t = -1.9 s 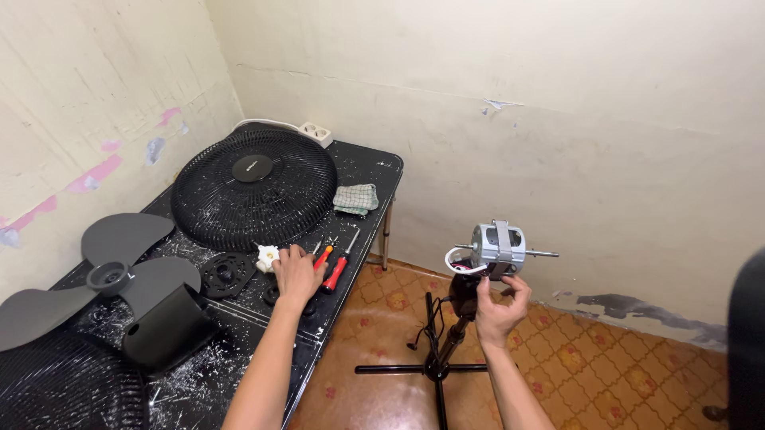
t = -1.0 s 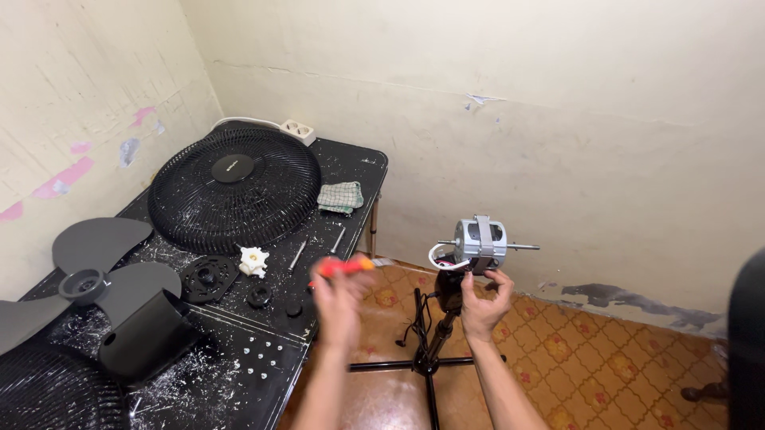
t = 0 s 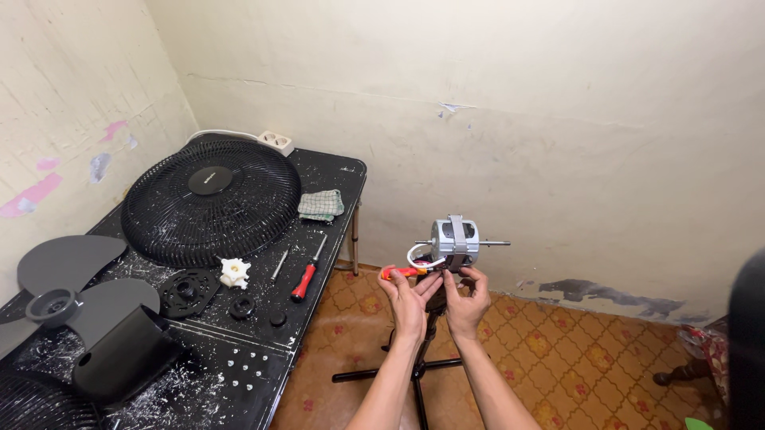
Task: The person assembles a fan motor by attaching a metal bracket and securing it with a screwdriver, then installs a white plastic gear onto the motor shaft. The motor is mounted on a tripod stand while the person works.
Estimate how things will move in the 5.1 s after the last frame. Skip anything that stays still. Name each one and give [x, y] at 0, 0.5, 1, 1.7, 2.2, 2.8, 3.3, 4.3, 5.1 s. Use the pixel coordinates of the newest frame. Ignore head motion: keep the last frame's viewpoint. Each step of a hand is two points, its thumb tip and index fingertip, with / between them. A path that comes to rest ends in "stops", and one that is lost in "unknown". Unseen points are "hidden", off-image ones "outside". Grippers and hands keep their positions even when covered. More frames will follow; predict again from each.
small red screwdriver with yellow collar: [412, 272] [410, 276] [413, 275] [410, 274] [409, 272] [408, 272] [407, 270] [403, 263] [417, 250]
silver fan motor on black stand: [454, 240] [456, 239] [457, 237] [456, 238] [457, 238] [453, 236] [453, 236] [451, 234] [465, 224]
left hand: [392, 272]/[393, 263] [398, 275]/[400, 271] [404, 273]/[402, 270] [398, 271]/[403, 270] [405, 266]/[404, 267] [402, 266]/[400, 266] [414, 263]/[402, 265] [398, 261]/[378, 250] [410, 251]/[409, 244]
right hand: [447, 272]/[462, 269] [448, 273]/[463, 269] [448, 272]/[464, 267] [448, 272]/[464, 268] [450, 272]/[465, 266] [453, 274]/[462, 265] [454, 272]/[460, 265] [445, 275]/[454, 265] [454, 257]/[466, 254]

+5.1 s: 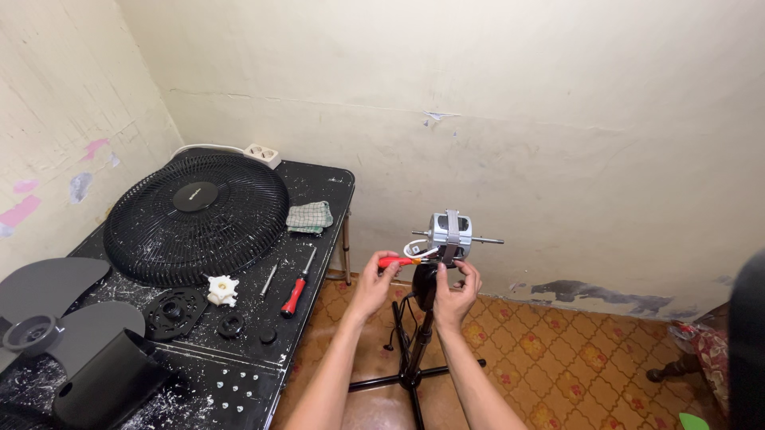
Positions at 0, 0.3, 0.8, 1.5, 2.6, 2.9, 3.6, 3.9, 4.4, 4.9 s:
small red screwdriver with yellow collar: [404, 262] [403, 257] [406, 255] [412, 263] [422, 298] [425, 300] [422, 298] [420, 302] [411, 290] [406, 287]
silver fan motor on black stand: [451, 233] [449, 229] [453, 228] [446, 231] [442, 252] [439, 253] [435, 254] [432, 256] [432, 249] [436, 248]
left hand: [397, 263]/[396, 256] [397, 260]/[396, 251] [399, 258]/[399, 249] [402, 261]/[406, 260] [427, 298]/[425, 293] [424, 302]/[421, 295] [418, 302]/[417, 300] [419, 311]/[418, 301] [409, 296]/[407, 288] [406, 290]/[403, 282]
right hand: [441, 266]/[453, 264] [434, 267]/[452, 258] [440, 256]/[455, 258] [446, 262]/[457, 259] [458, 278]/[463, 272] [466, 266]/[466, 275] [464, 263]/[456, 276] [460, 266]/[453, 278] [450, 279]/[448, 277] [432, 280]/[447, 275]

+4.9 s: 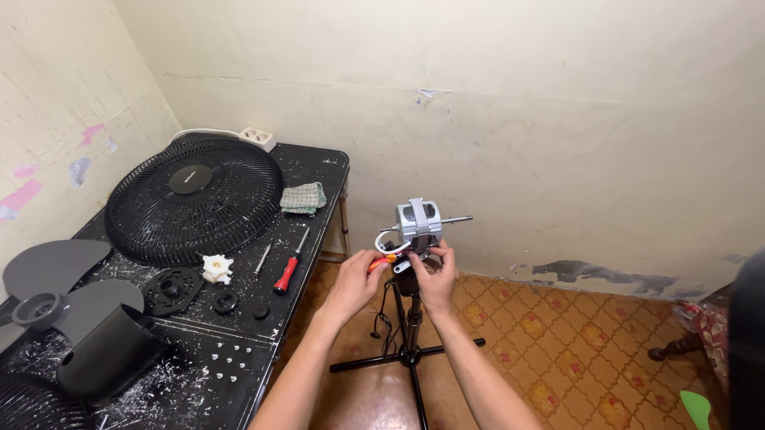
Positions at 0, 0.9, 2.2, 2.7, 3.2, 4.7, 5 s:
right hand: [414, 255]/[429, 250] [434, 245]/[432, 247] stops

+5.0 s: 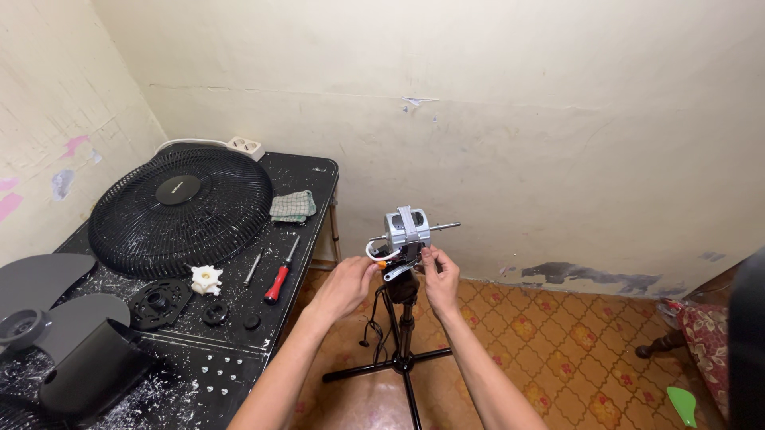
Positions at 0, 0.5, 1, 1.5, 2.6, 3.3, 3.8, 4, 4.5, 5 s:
silver fan motor on black stand: [406, 229] [408, 230] [410, 229] [410, 231] [412, 235] [415, 234] [424, 236] stops
right hand: [426, 251]/[419, 262] [426, 250]/[421, 265] [429, 251]/[424, 264] [424, 260]/[418, 260] [424, 262]/[422, 261] [423, 265]/[421, 263] [431, 266]/[429, 264] [434, 265]/[431, 263] [432, 268]/[432, 270] [438, 265]/[433, 261]

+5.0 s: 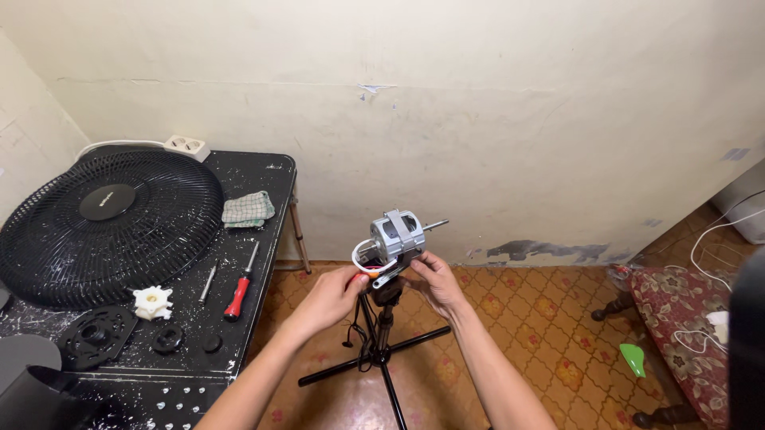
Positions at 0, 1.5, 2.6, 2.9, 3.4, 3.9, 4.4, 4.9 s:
small red screwdriver with yellow collar: [365, 276] [374, 282] [222, 284] [220, 282] [223, 285] stops
left hand: [362, 278]/[365, 274] [370, 286]/[371, 288] [227, 287]/[219, 286] [223, 284]/[216, 281] [234, 257]/[226, 256] [418, 268]/[420, 208] [400, 269]/[423, 215] [406, 265]/[415, 205]
right hand: [415, 262]/[409, 258] [415, 264]/[415, 263] [390, 266]/[397, 231] [380, 265]/[382, 234] [429, 264]/[432, 232] [405, 288]/[397, 274] [412, 303]/[397, 299] [437, 260]/[429, 256]

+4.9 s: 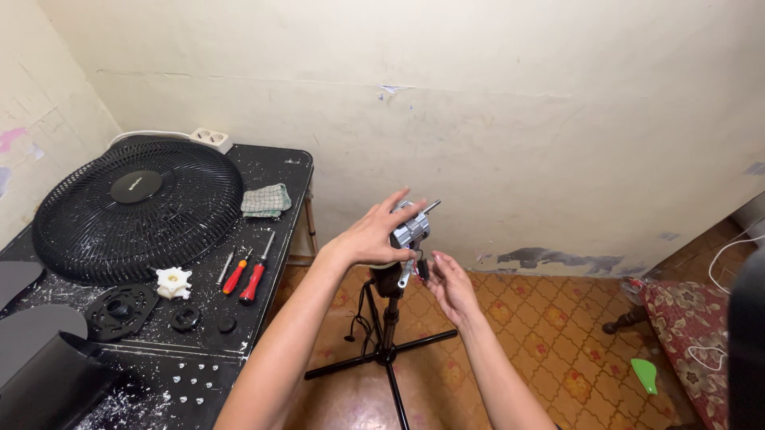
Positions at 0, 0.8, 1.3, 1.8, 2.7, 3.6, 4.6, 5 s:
silver fan motor on black stand: [408, 227] [412, 230] [428, 220] [414, 230] [436, 234] [442, 246] [435, 233] [435, 231]
left hand: [409, 256]/[421, 198] [403, 282]/[390, 242] [423, 278]/[397, 250] [411, 285]/[398, 249] [434, 295]/[415, 256] [446, 275]/[429, 220] [435, 259]/[428, 206] [428, 253]/[419, 204]
right hand: [440, 256]/[432, 252] [430, 275]/[419, 251] [447, 260]/[433, 242] [426, 276]/[420, 249] [433, 283]/[441, 247] [442, 290]/[438, 291] [458, 285]/[465, 285] [452, 287]/[458, 288]

